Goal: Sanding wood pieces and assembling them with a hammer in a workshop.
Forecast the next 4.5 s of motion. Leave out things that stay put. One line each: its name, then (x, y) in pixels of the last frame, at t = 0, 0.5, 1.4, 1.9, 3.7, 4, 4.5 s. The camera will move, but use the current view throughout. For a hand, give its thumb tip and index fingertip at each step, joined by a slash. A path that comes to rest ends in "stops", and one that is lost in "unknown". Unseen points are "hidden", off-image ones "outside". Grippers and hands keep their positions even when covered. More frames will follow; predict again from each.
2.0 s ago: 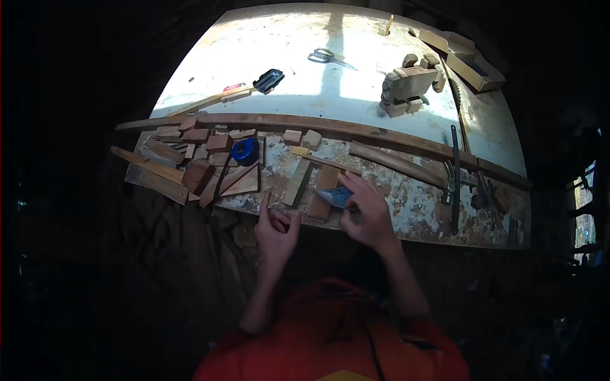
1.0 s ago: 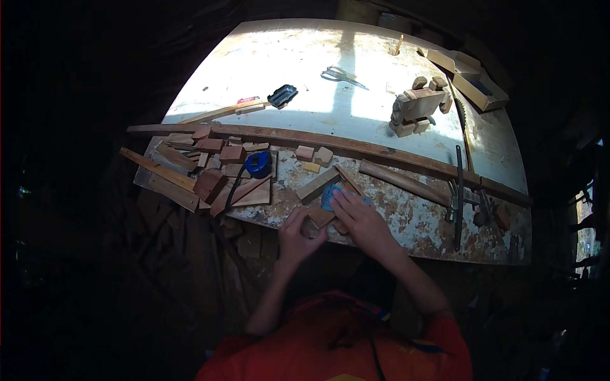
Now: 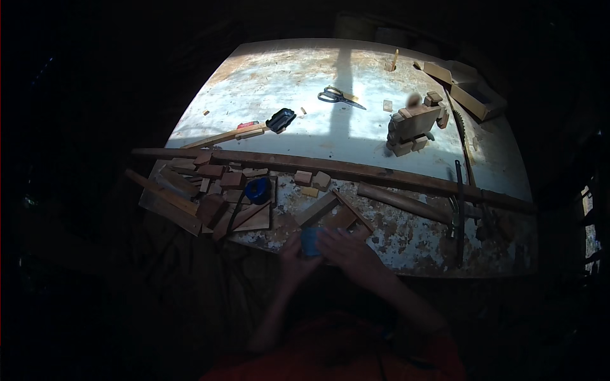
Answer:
blue-backed sandpaper piece: (312, 241) (330, 226) (317, 243) (333, 225) (311, 254) (330, 234) (317, 246)
right hand: (332, 261)/(319, 243) (345, 249)/(331, 233) (334, 266)/(319, 248) (350, 248)/(334, 227) (340, 259)/(328, 239) (352, 250)/(334, 233) (338, 258)/(321, 244)

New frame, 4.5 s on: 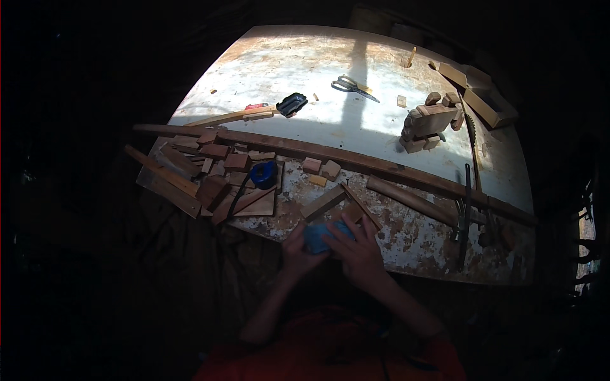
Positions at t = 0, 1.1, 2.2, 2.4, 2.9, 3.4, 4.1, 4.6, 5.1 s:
blue-backed sandpaper piece: (321, 237) (321, 237) (327, 224) (319, 230) (334, 219) (338, 211) (321, 227) (326, 230) (389, 227)
right hand: (342, 251)/(326, 235) (343, 248)/(333, 229) (340, 252)/(331, 230) (340, 248)/(331, 228) (341, 248)/(333, 227) (349, 236)/(339, 215) (337, 251)/(325, 231) (343, 252)/(333, 232) (400, 256)/(393, 236)

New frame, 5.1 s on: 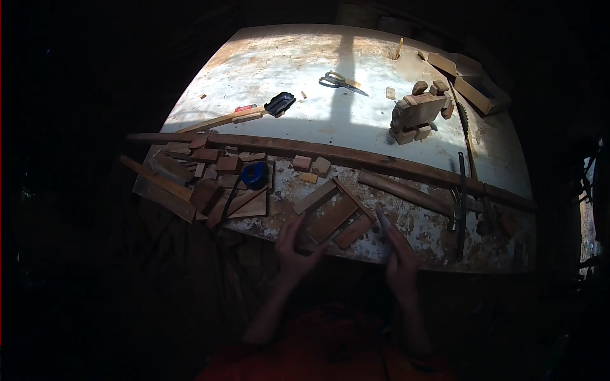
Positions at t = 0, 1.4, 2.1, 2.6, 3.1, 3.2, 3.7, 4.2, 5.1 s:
blue-backed sandpaper piece: (383, 220) (390, 227) (392, 228) (359, 206) (393, 185) (392, 182) (399, 196) (397, 182) (394, 177)
E-shaped wooden assembly with three legs: (335, 214) (338, 206) (316, 207) (368, 202) (377, 203) (378, 202) (379, 202) (382, 202) (384, 199)
left hand: (326, 244)/(306, 214) (346, 238)/(332, 186) (313, 221)/(290, 196) (363, 224)/(358, 194) (383, 214)/(379, 182) (383, 212)/(380, 183) (386, 213)/(379, 184) (390, 209)/(381, 193) (392, 209)/(385, 181)
right hand: (396, 248)/(387, 229) (396, 244)/(396, 233) (399, 242)/(400, 232) (374, 232)/(366, 216) (391, 216)/(388, 199) (392, 216)/(392, 197) (398, 211)/(402, 182) (402, 213)/(395, 192) (406, 212)/(405, 178)

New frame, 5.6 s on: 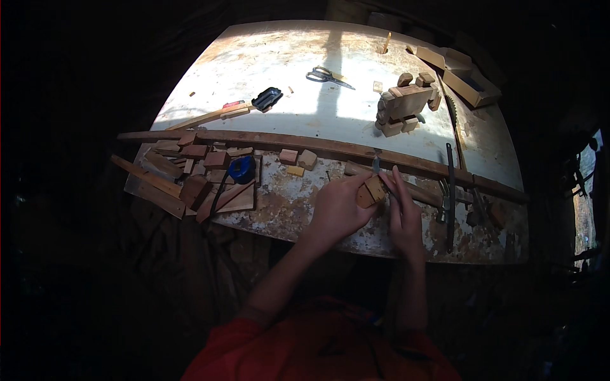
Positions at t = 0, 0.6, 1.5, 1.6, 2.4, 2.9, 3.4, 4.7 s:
blue-backed sandpaper piece: (377, 167) (380, 168) (377, 167) (374, 175) (382, 169) (370, 166) (362, 169) (373, 167)
E-shaped wooden assembly with three legs: (371, 191) (372, 191) (369, 191) (367, 195) (369, 191) (358, 189) (358, 194) (363, 188)
left hand: (376, 204)/(372, 175) (376, 203)/(370, 173) (374, 201)/(368, 176) (375, 206)/(371, 179) (375, 203)/(369, 176) (371, 201)/(364, 178) (370, 202)/(360, 184) (373, 197)/(363, 174)
right hand: (394, 204)/(392, 169) (395, 205)/(393, 171) (391, 201)/(389, 170) (391, 210)/(386, 179) (392, 200)/(389, 171) (384, 204)/(377, 175) (376, 209)/(371, 178) (384, 190)/(377, 171)

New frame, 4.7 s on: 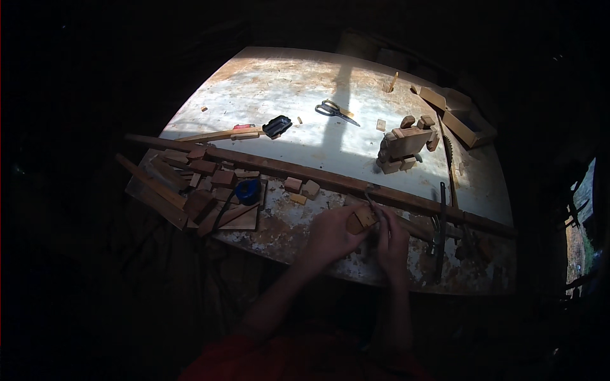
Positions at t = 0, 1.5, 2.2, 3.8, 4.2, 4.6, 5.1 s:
blue-backed sandpaper piece: (372, 201) (378, 197) (313, 190) (321, 240) (321, 248) (317, 244) (320, 241)
E-shaped wooden assembly with three legs: (361, 219) (366, 212) (318, 208) (324, 252) stops
left hand: (370, 228)/(362, 207) (372, 225)/(363, 202) (327, 215)/(320, 199) (326, 275)/(304, 222) stops
right hand: (381, 222)/(375, 205) (382, 217)/(381, 204) (327, 217)/(321, 201) (342, 266)/(327, 247) (338, 275)/(328, 258) (336, 272)/(323, 253) (338, 262)/(327, 242)

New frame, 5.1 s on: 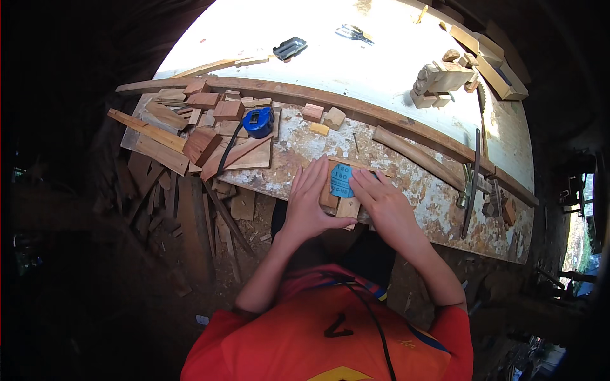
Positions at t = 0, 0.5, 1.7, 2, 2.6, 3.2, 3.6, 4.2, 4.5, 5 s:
blue-backed sandpaper piece: (344, 180) (344, 179) (362, 166) (357, 161) (355, 162) (356, 170) (352, 174) (362, 162) (384, 161) (386, 178)
right hand: (364, 206)/(352, 182) (368, 205)/(355, 181) (374, 196)/(366, 173) (363, 192)/(347, 170) (368, 189)/(353, 165) (366, 200)/(348, 180) (371, 199)/(349, 179) (383, 192)/(359, 164) (396, 201)/(375, 176) (397, 208)/(388, 183)

